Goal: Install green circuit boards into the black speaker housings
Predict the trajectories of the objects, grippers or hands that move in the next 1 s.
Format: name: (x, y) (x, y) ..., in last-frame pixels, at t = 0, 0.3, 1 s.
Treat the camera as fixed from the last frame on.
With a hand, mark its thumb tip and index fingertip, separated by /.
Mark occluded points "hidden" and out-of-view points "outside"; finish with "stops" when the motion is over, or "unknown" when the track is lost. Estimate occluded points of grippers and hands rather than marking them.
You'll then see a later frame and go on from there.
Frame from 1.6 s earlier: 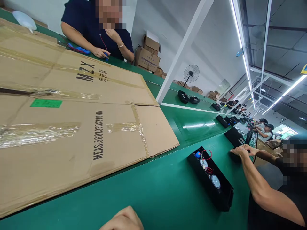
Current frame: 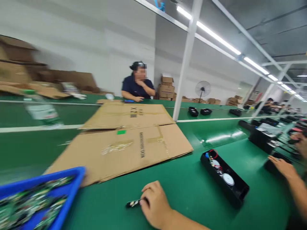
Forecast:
small narrow circuit board: (134, 203) (135, 208) (145, 194)
right hand: (144, 203)/(141, 202) (144, 203)/(141, 208) (146, 202)/(150, 195)

